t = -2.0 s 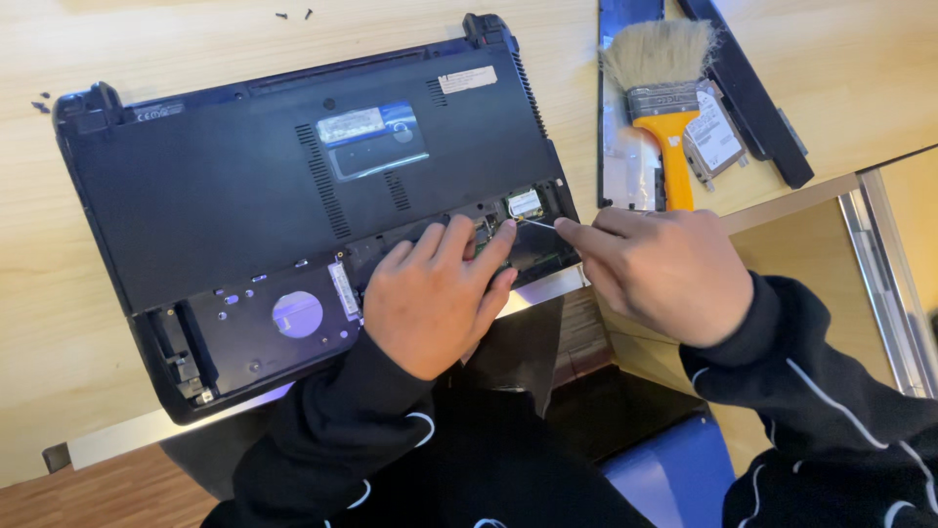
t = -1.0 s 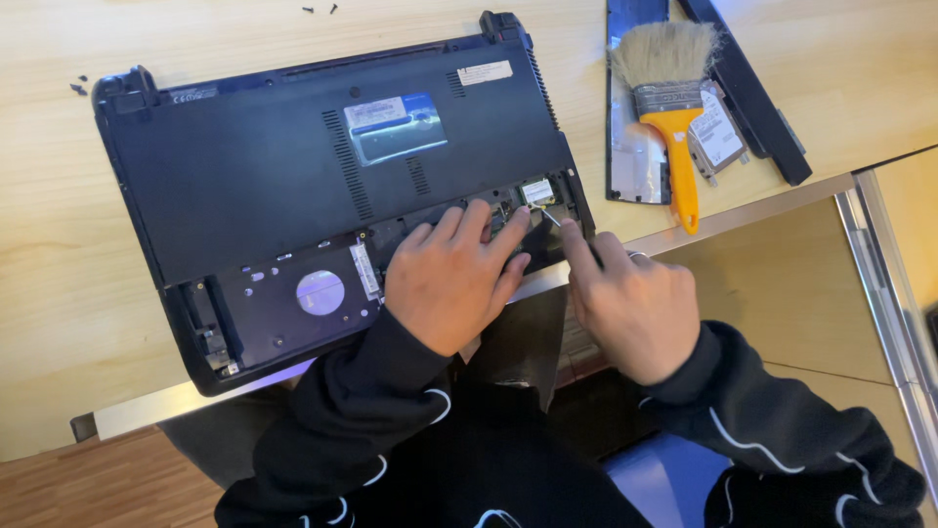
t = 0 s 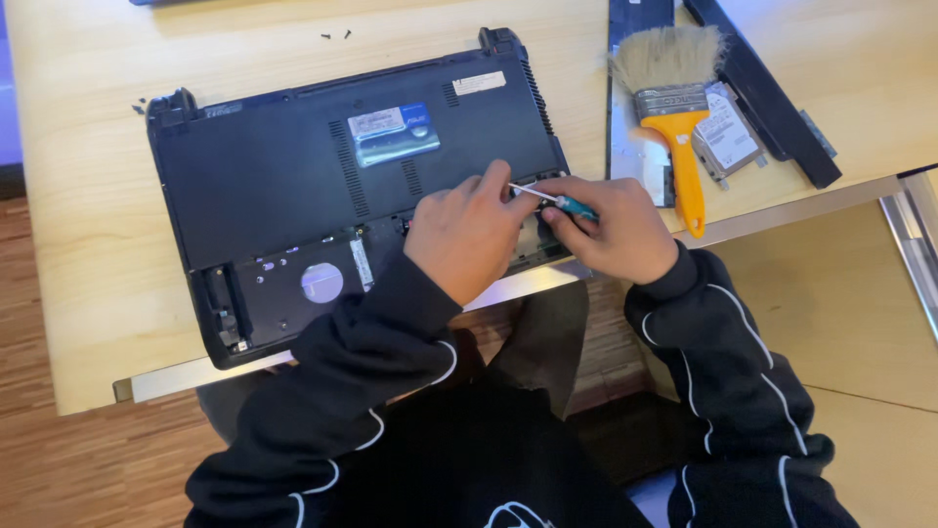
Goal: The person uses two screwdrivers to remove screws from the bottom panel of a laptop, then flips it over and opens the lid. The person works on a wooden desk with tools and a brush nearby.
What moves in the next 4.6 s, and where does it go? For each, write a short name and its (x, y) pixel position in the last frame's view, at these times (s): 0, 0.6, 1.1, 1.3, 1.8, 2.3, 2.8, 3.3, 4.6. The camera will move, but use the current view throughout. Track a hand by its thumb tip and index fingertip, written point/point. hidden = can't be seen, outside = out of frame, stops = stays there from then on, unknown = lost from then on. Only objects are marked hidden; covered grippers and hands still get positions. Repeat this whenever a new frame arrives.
teal-handled screwdriver: (566, 204) (585, 175) (615, 159) (618, 121) (593, 122) (569, 123) stops
red precision screwdriver: hidden hidden hidden hidden (596, 144) (607, 208) (565, 197) (566, 195) (572, 220)
left hand: (511, 221)/(519, 211) (515, 195)/(516, 183) (518, 203)/(516, 198) (524, 191)/(510, 187) (588, 132)/(604, 120) (526, 237)/(526, 207) (524, 250)/(515, 204) (522, 248)/(512, 202) (577, 237)/(574, 218)
right hand: (555, 206)/(534, 189) (570, 181)/(564, 178) (601, 161)/(596, 150) (623, 136)/(621, 115) (586, 189)/(573, 117) (607, 218)/(596, 202) (571, 197)/(579, 188) (575, 193)/(587, 185) (580, 240)/(568, 232)

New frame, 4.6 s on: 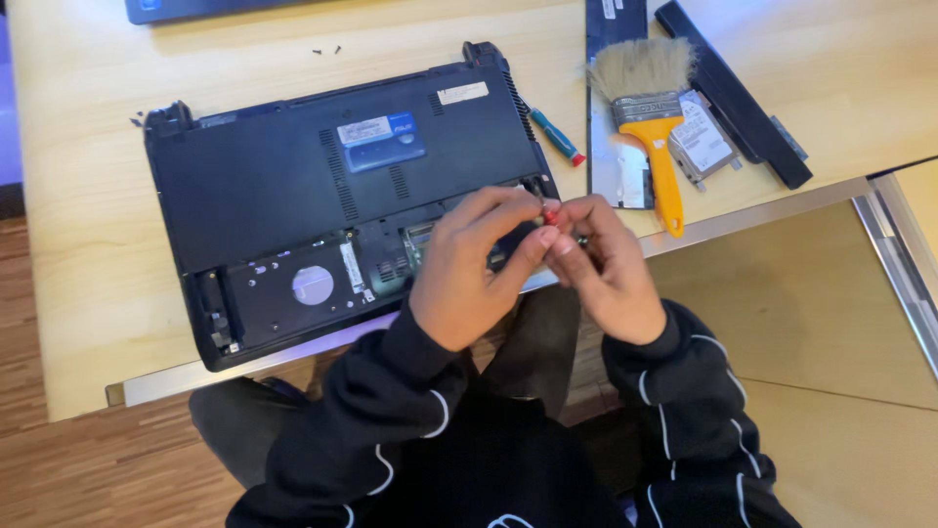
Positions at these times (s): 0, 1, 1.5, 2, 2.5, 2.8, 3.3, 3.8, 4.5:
teal-handled screwdriver: (551, 131) (573, 94) (563, 204) (567, 199) (557, 227) (564, 228) (559, 232) (572, 231) (583, 304)
red precision screwdriver: (550, 216) (328, 263) (325, 271) (324, 273) (322, 274) (322, 275) (321, 277) (307, 285) (503, 300)
left hand: (553, 229)/(551, 213) (309, 249)/(320, 255) (305, 259)/(318, 262) (302, 261)/(314, 264) (298, 262)/(312, 264) (297, 266)/(312, 266) (296, 270)/(311, 264) (278, 272)/(311, 284) (525, 278)/(535, 276)
right hand: (559, 236)/(548, 229) (571, 102)/(567, 79) (556, 209)/(552, 191) (563, 202)/(557, 188) (553, 230)/(554, 217) (561, 229)/(563, 216) (550, 236)/(549, 226) (565, 227)/(563, 220) (569, 299)/(564, 291)

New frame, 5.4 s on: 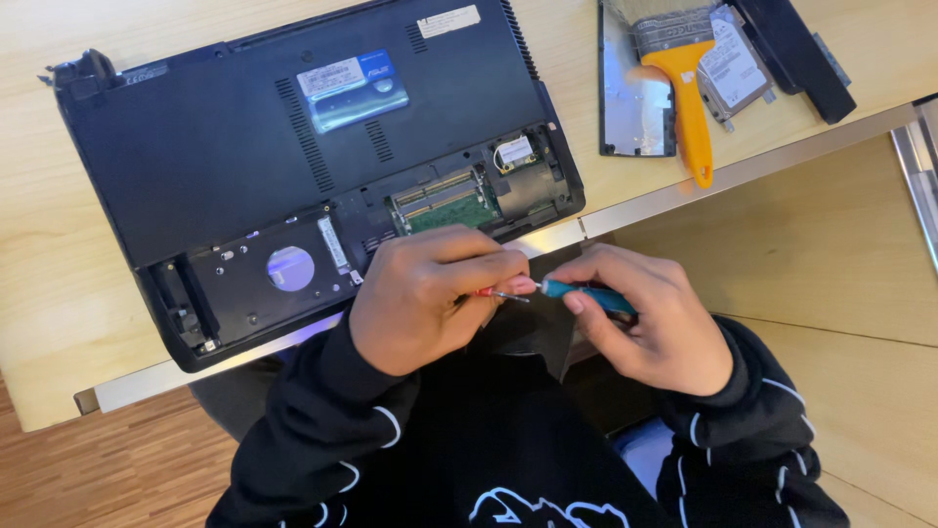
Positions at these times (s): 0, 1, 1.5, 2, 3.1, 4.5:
teal-handled screwdriver: (575, 293) (606, 193) (598, 199) (593, 188) (588, 126) (579, 129)
red precision screwdriver: (484, 292) (343, 246) (392, 223) (385, 217) (501, 185) (496, 197)
left hand: (520, 281)/(526, 265) (394, 218)/(400, 207) (429, 206)/(436, 190) (421, 203)/(428, 194) (505, 170)/(489, 185) (498, 173)/(482, 193)
right hand: (568, 297)/(556, 283) (600, 189)/(599, 180) (592, 194)/(588, 189) (585, 177)/(578, 176) (589, 126)/(584, 141) (578, 120)/(584, 139)

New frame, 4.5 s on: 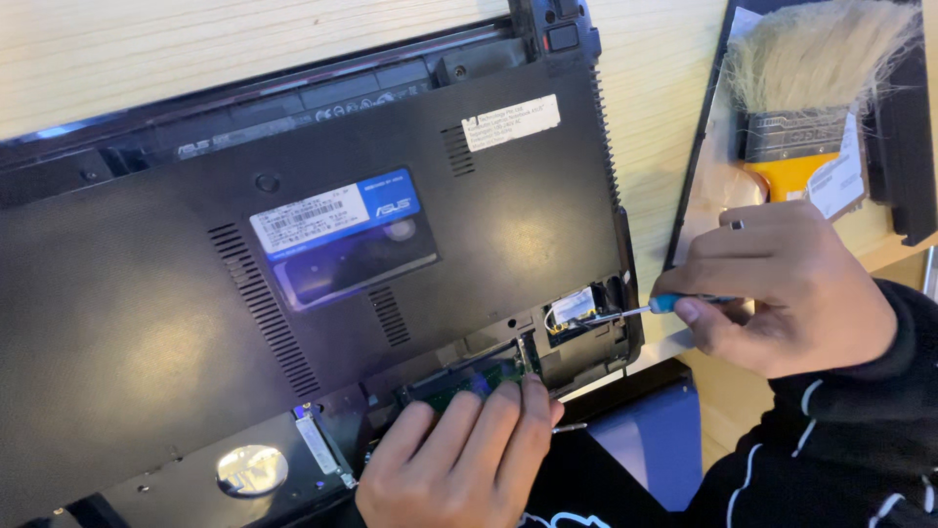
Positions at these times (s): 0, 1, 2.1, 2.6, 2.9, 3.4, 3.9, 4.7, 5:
teal-handled screwdriver: (668, 304) (722, 125) (672, 156) stops
red precision screwdriver: (557, 430) (554, 423) (606, 508) (629, 361) (632, 365) (628, 365) (597, 349) (565, 346) (560, 361)
left hand: (564, 397)/(531, 397) (549, 406)/(527, 411) outside (508, 455)/(512, 410) (503, 452)/(507, 408) (505, 454)/(511, 412) (533, 398)/(538, 372) (523, 404)/(540, 373) (518, 410)/(533, 375)
right hand: (674, 302)/(664, 300) (721, 124)/(722, 112) outside/(585, 497) (651, 369)/(647, 339) (660, 374)/(653, 342) (652, 379)/(650, 340) (600, 350)/(674, 362) (620, 353)/(635, 360) (591, 371)/(623, 384)

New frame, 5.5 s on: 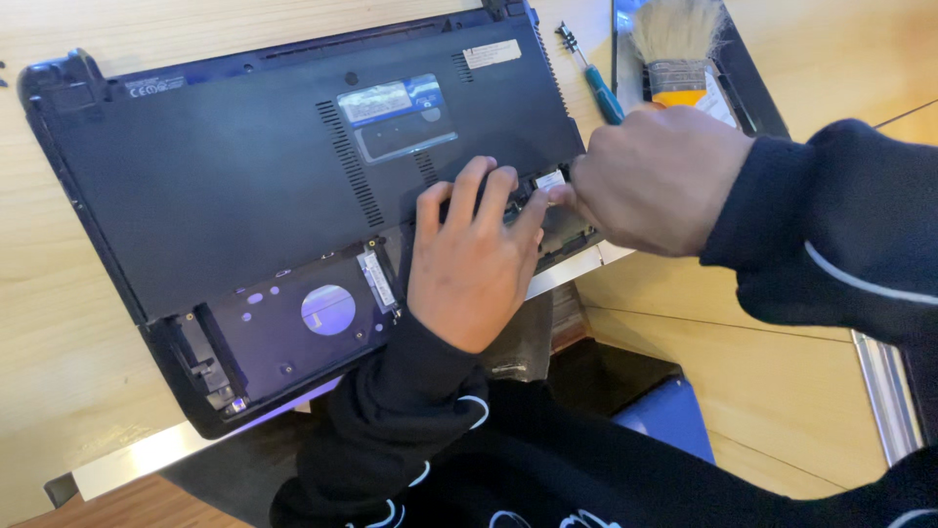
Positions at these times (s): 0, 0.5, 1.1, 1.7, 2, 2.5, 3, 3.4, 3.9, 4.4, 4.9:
red precision screwdriver: hidden hidden hidden hidden hidden hidden (567, 195) hidden hidden hidden (638, 164)
right hand: (556, 197)/(619, 191) (571, 195)/(597, 179) (563, 191)/(628, 193) (577, 184)/(609, 179) (572, 182)/(607, 177) (571, 183)/(603, 178) (572, 191)/(571, 171) (566, 195)/(592, 175) (584, 202)/(564, 178) (580, 181)/(617, 177) (637, 167)/(652, 165)

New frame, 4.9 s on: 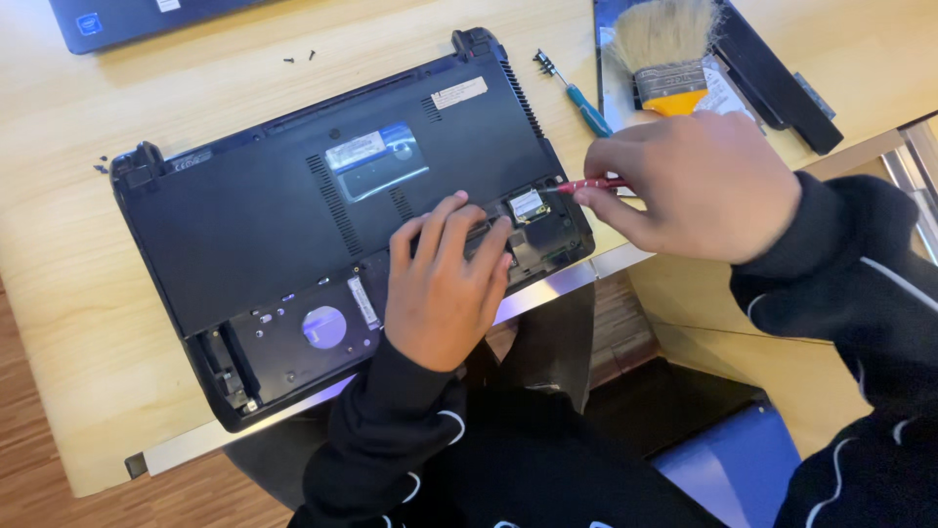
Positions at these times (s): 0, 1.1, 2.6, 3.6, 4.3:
red precision screwdriver: (591, 185) (584, 85) (583, 206) (617, 80) (685, 172)
left hand: (503, 254)/(504, 226) (438, 212)/(435, 203) (435, 220)/(432, 208) (435, 232)/(435, 223) (192, 360)/(181, 347)
right hand: (586, 189)/(609, 183) (575, 91)/(582, 93) (596, 203)/(595, 233) (605, 92)/(651, 120) (650, 178)/(643, 188)

